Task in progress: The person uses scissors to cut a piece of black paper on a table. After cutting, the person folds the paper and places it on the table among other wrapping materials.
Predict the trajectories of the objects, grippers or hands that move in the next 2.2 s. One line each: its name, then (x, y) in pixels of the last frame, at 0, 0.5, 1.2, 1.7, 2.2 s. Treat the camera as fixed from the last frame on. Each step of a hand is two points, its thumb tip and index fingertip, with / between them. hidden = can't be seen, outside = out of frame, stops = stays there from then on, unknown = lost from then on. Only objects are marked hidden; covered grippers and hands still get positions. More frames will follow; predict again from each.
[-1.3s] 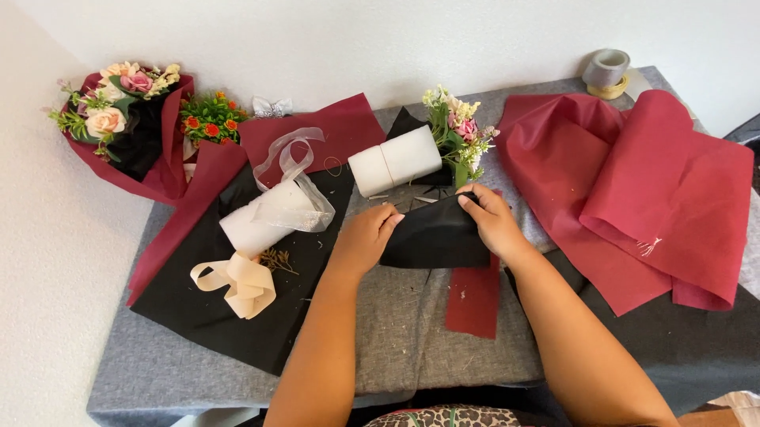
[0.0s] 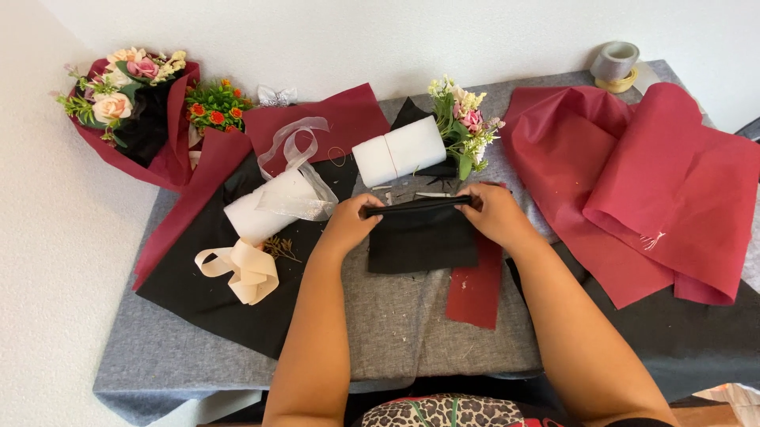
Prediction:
black paper square: (422, 235) (422, 233) (425, 223) (420, 221) (416, 202)
left hand: (380, 219)/(383, 208) (388, 205)/(389, 199) (401, 240)/(388, 185) (387, 207)/(385, 187) (370, 201)/(355, 189)
right hand: (461, 208)/(457, 200) (461, 208)/(454, 198) (458, 197)/(459, 185) (460, 196)/(460, 186) (458, 194)/(478, 186)

